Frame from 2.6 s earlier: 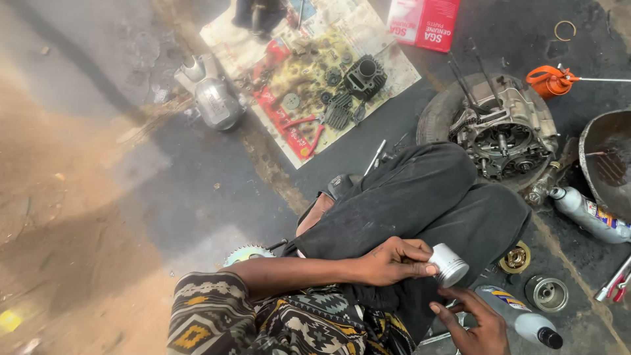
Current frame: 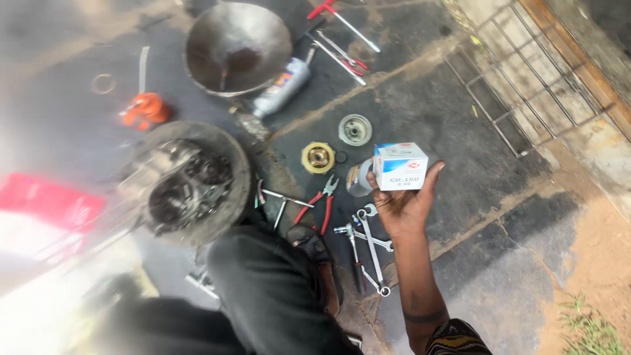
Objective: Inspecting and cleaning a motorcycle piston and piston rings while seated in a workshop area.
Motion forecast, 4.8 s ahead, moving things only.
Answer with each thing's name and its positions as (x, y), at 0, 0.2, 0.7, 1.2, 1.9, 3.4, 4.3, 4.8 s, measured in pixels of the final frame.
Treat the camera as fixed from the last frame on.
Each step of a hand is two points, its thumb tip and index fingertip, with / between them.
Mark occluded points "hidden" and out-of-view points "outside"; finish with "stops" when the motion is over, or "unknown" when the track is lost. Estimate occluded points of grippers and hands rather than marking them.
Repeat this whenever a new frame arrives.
silver piston: hidden outside (252, 341) (273, 353) stops
small white and blue cardboard box: (400, 167) (348, 195) (273, 274) outside outside (226, 332) (215, 341) (213, 309)
right hand: (447, 166)/(400, 151) (395, 191)/(343, 171) (315, 270)/(259, 244) outside/(214, 314) outside/(207, 346) outside/(229, 314) (212, 327)/(195, 285) (172, 260)/(179, 263)

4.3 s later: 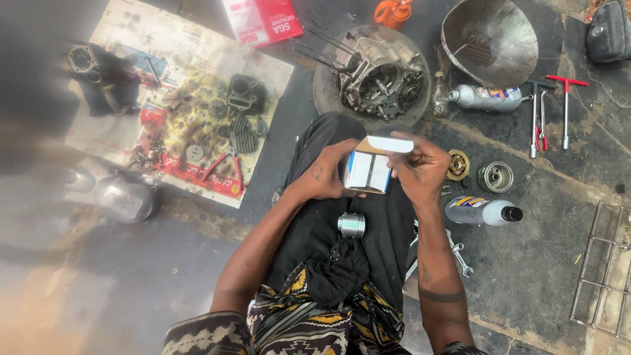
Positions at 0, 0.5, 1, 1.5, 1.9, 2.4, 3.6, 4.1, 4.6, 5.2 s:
small white and blue cardboard box: (369, 170) (375, 155) (366, 157) (356, 163) (359, 163) (355, 166) (229, 201) (229, 227) (222, 226) (222, 226)
part in blue plastic bag: hidden hidden (361, 163) (352, 166) (354, 167) (356, 168) (425, 170) (422, 162) (375, 170) (342, 169)
metal pin in small clear packet: hidden hidden hidden (361, 158) (363, 159) hidden (394, 174) (390, 173) (404, 176) (392, 191)
left hand: (365, 194)/(371, 147) (373, 182)/(361, 112) (364, 181)/(346, 134) (349, 179)/(328, 149) (351, 179)/(333, 151) (347, 176)/(337, 159) (250, 214)/(216, 206) (252, 240)/(234, 220) (385, 175)/(385, 153) (336, 164)/(350, 160)
right hand: (385, 158)/(401, 126) (387, 103)/(383, 110) (378, 128)/(391, 117) (386, 161)/(392, 139) (368, 173)/(382, 149) (351, 176)/(362, 160) (435, 180)/(421, 152) (429, 177)/(417, 159) (391, 182)/(391, 173) (375, 193)/(380, 186)

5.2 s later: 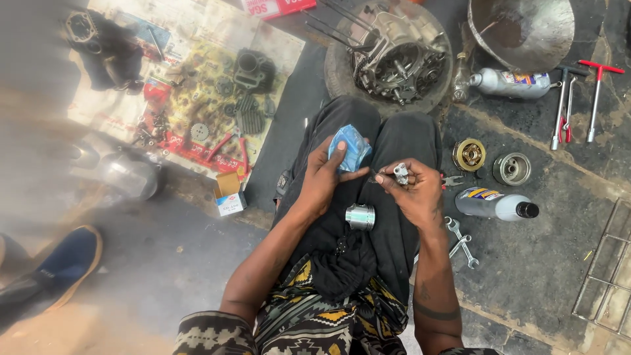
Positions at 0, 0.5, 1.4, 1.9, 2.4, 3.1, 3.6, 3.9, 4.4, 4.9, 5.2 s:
part in blue plastic bag: (349, 148) (360, 166) (368, 159) (366, 164) (372, 189) (359, 207) (363, 198) (383, 193) (374, 183) (380, 177) (383, 178)
metal pin in small clear packet: (401, 175) hidden hidden hidden (416, 197) (426, 206) (417, 205) (419, 200) (414, 204) (418, 201) (415, 199)
left hand: (343, 142)/(359, 139) (358, 160)/(364, 158) (364, 151)/(376, 155) (374, 192)/(374, 156) (375, 176)/(382, 183) (373, 197)/(367, 193) (378, 194)/(355, 190) (383, 193)/(372, 182) (371, 186)/(364, 187) (381, 192)/(375, 185) (374, 186)/(373, 177)
right hand: (383, 175)/(388, 169) (428, 158)/(424, 152) (447, 192)/(441, 201) (436, 177)/(437, 168) (389, 181)/(396, 176) (391, 205)/(400, 176) (382, 200)/(392, 169) (381, 197)/(400, 168) (391, 184)/(396, 181) (383, 195)/(395, 185) (385, 184)/(411, 157)

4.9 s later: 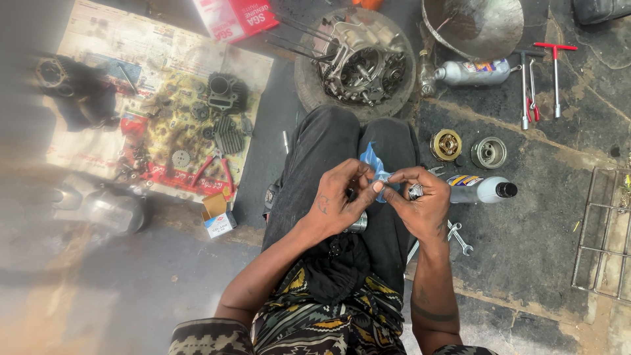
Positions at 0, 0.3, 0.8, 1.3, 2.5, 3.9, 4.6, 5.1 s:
part in blue plastic bag: (376, 173) (379, 174) (375, 173) (370, 179) (365, 82) (390, 120) (389, 132) (389, 118)
metal pin in small clear packet: (415, 191) (412, 189) (402, 191) (394, 188) (401, 110) (415, 120) (411, 128) (413, 126)
left hand: (380, 186)/(373, 181) (371, 182)/(369, 174) (368, 183)/(370, 183) (371, 195)/(362, 193) (366, 95)/(361, 89) (380, 115)/(387, 101) (379, 127)/(388, 117) (388, 115)/(389, 100)
right hand: (382, 190)/(391, 179) (382, 179)/(402, 150) (379, 177)/(381, 167) (383, 180)/(377, 165) (375, 98)/(384, 84) (392, 109)/(400, 101) (400, 122)/(402, 115) (402, 111)/(406, 104)

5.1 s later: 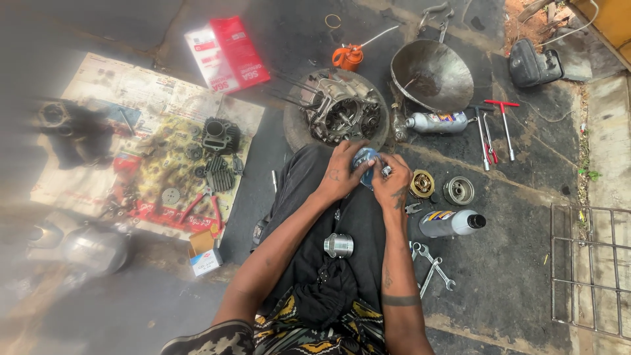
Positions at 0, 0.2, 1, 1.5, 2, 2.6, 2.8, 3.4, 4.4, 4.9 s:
part in blue plastic bag: (366, 165) (363, 170) (357, 157) (363, 155) (354, 142) (348, 144) (350, 140) (355, 149) (359, 158) (353, 161)
metal pin in small clear packet: (386, 171) (384, 171) (375, 167) (376, 164) (367, 148) (379, 155) (384, 162) (385, 158) (384, 159) (378, 162)
left hand: (365, 162)/(365, 149) (365, 160)/(367, 150) (358, 147)/(360, 147) (365, 150)/(368, 156) (356, 138)/(364, 144) (352, 142)/(351, 135) (357, 140)/(352, 136) (366, 144)/(357, 135) (356, 150)/(356, 141) (355, 143)/(348, 139)
right hand: (376, 158)/(379, 153) (370, 158)/(374, 155) (367, 154)/(369, 152) (370, 156)/(371, 148) (358, 136)/(361, 135) (364, 147)/(361, 140) (366, 156)/(364, 148) (368, 149)/(366, 145) (370, 149)/(364, 146) (364, 158)/(357, 155)

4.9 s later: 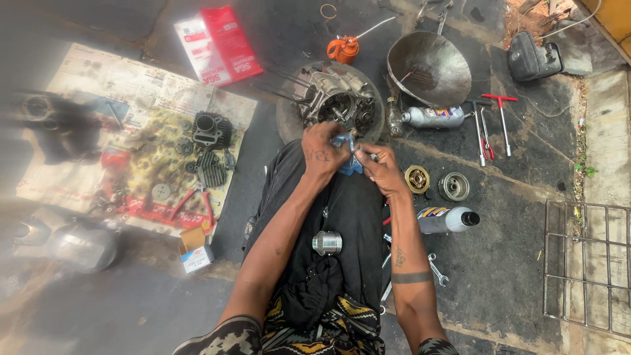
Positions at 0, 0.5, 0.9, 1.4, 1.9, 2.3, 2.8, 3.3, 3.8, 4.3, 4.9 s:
part in blue plastic bag: (348, 156) (350, 148) (349, 160) (363, 152) (352, 152) (356, 151) (351, 164) (340, 151) (345, 156) (338, 146) (353, 145)
metal pin in small clear packet: (374, 157) (378, 152) (378, 154) (381, 146) (379, 154) hidden hidden hidden (371, 175) (366, 209) (440, 203)
torn strip of blue plastic: hidden hidden hidden hidden hidden hidden hidden hidden (371, 160) (366, 195) hidden
left hand: (350, 138)/(343, 134) (360, 124)/(346, 111) (350, 137)/(349, 127) (352, 153)/(363, 142) (355, 138)/(354, 129) (365, 130)/(360, 128) (388, 136)/(355, 138) (348, 97)/(335, 120) (356, 105)/(335, 126) (336, 98)/(325, 119) (357, 110)/(332, 125)
right hand: (359, 153)/(353, 150) (363, 151)/(355, 149) (350, 156)/(359, 135) (366, 143)/(366, 135) (364, 146)/(362, 142) (361, 152)/(357, 148) (372, 144)/(363, 158) (370, 160)/(360, 170) (351, 161)/(362, 157) (351, 188)/(354, 192) (418, 190)/(430, 181)

